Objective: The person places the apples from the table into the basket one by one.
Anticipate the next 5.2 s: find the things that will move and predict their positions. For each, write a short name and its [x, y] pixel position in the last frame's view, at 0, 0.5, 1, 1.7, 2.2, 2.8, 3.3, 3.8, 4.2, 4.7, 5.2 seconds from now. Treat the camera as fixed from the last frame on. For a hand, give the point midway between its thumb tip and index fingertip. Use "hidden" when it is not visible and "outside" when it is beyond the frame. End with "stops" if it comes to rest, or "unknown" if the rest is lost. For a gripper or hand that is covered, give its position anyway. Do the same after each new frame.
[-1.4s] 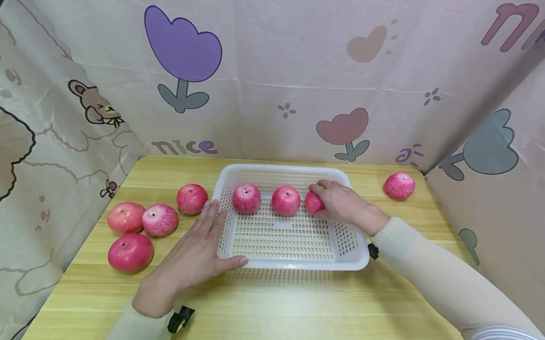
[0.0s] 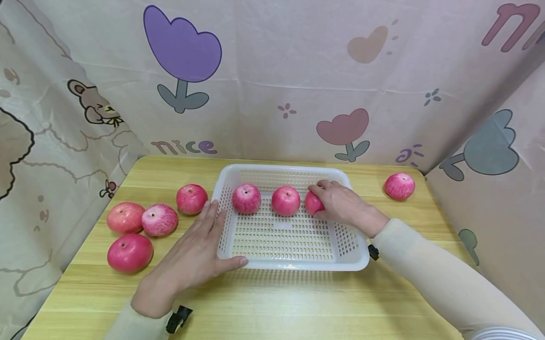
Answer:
right hand: [307, 203] [307, 203] [307, 203] [307, 201] [309, 196] [325, 181] [360, 168] [386, 164] [394, 168] [394, 176] [393, 179]

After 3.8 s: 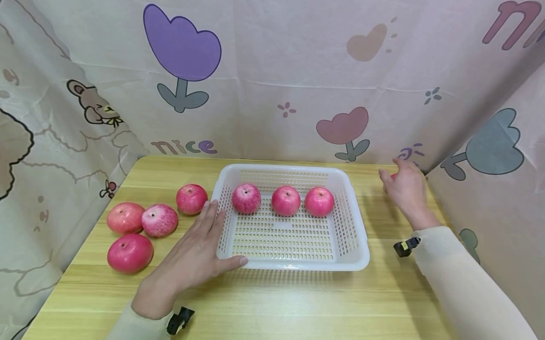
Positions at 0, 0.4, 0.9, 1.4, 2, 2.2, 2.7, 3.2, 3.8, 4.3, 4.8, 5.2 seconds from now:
pink apple with pale streaks: [400, 186] [400, 186] [398, 186] [396, 187] [394, 189] [393, 190] [391, 189] [391, 185] [386, 177] [377, 174] [364, 173] [338, 172]
right hand: [386, 164] [395, 167] [395, 176] [394, 179] [391, 182] [389, 182] [388, 182] [389, 178] [383, 169] [373, 166] [358, 166] [331, 168]

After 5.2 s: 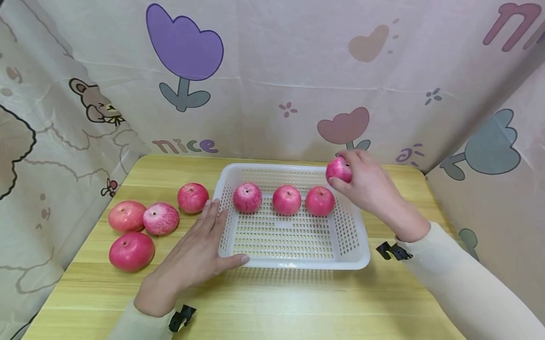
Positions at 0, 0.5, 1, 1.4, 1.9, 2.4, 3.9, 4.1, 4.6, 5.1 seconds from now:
pink apple with pale streaks: [340, 172] [295, 184] [273, 202] [267, 211] [265, 218] stops
right hand: [332, 168] [286, 182] [260, 202] [254, 213] [252, 221] [251, 222] [253, 220] [253, 219] [263, 206] [296, 192]

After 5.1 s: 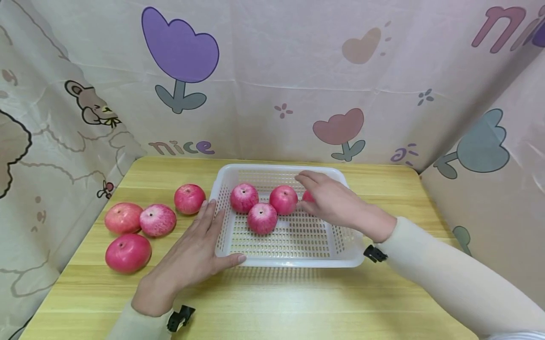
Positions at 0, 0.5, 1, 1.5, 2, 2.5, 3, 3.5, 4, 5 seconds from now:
right hand: [292, 192] [325, 197] [336, 210] [336, 223] [333, 231] unknown

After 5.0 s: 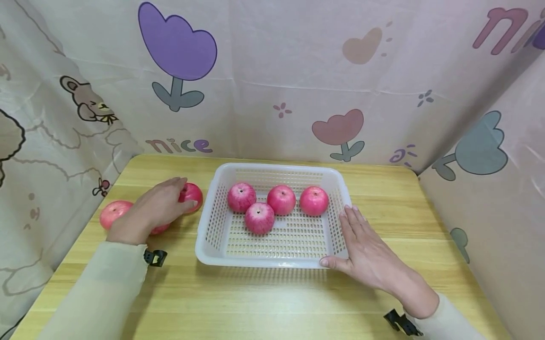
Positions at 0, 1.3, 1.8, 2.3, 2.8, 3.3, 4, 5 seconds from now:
pink-red apple: [187, 198] [189, 199] [189, 200] [187, 196] [194, 184] [238, 185] [293, 212] [300, 223]
left hand: [183, 192] [187, 197] [187, 198] [182, 196] [189, 184] [234, 186] [292, 213] [305, 221]

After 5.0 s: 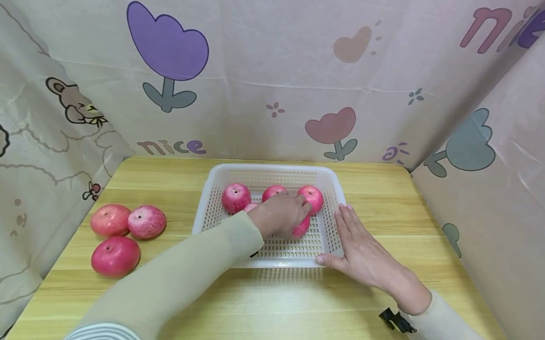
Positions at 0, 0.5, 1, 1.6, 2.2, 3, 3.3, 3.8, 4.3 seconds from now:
left hand: [301, 220] [301, 222] [300, 221] [300, 223] [299, 223] [289, 202] [266, 193] [179, 187] [117, 217]

